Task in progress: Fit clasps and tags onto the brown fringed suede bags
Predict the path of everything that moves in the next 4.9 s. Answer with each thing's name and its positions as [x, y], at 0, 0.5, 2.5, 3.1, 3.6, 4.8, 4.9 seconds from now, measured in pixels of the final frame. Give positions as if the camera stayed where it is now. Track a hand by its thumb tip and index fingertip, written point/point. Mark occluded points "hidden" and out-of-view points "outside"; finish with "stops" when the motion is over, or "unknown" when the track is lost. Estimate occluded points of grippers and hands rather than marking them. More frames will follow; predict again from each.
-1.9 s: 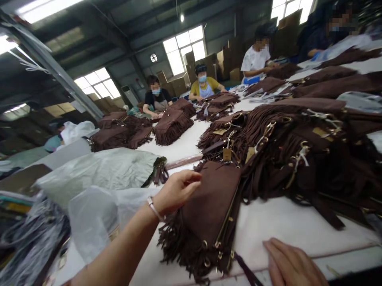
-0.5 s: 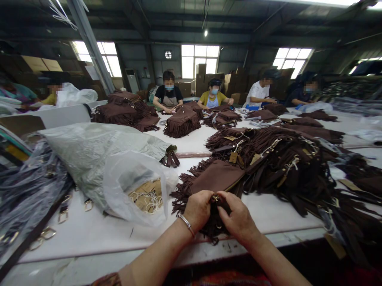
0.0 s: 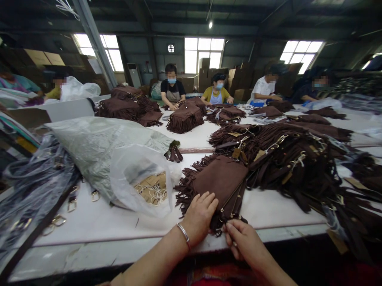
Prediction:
brown fringed suede bag: [215, 184] [217, 185] [226, 190] [226, 190] [229, 188] [223, 185] [222, 185]
left hand: [213, 220]/[219, 202] [227, 226]/[228, 222] [181, 181]/[180, 182] [234, 233]/[233, 242] [224, 219]/[225, 220] [213, 215]/[215, 216] [214, 216]/[217, 216]
right hand: [225, 222]/[226, 236] [243, 237]/[233, 223] unknown

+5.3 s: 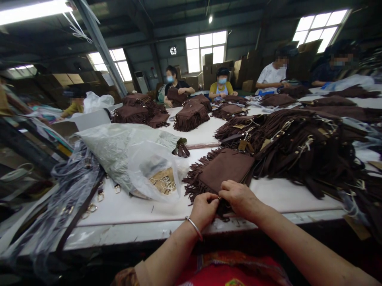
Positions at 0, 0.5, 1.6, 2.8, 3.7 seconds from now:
brown strap with metal clasp: hidden hidden hidden [258, 219] [235, 230]
kraft paper tag with white string: hidden hidden [213, 215] [226, 228] [228, 210]
left hand: [217, 201]/[221, 200] [223, 202]/[221, 205] [218, 207]/[215, 204] [215, 221]/[224, 220] [229, 229]/[229, 224]
right hand: [224, 199]/[223, 200] [224, 202]/[223, 204] [238, 205]/[234, 208] [222, 216]/[221, 221] [229, 206]/[225, 200]

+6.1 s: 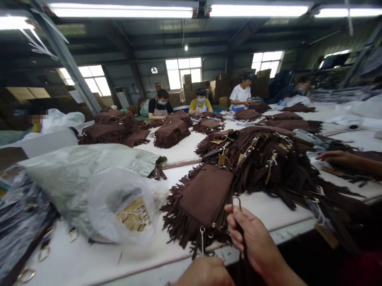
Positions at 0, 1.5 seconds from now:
brown strap with metal clasp: [241, 234] [221, 244]
left hand: outside [202, 232]/[203, 235]
right hand: [233, 207]/[227, 210] [216, 241]/[208, 230]

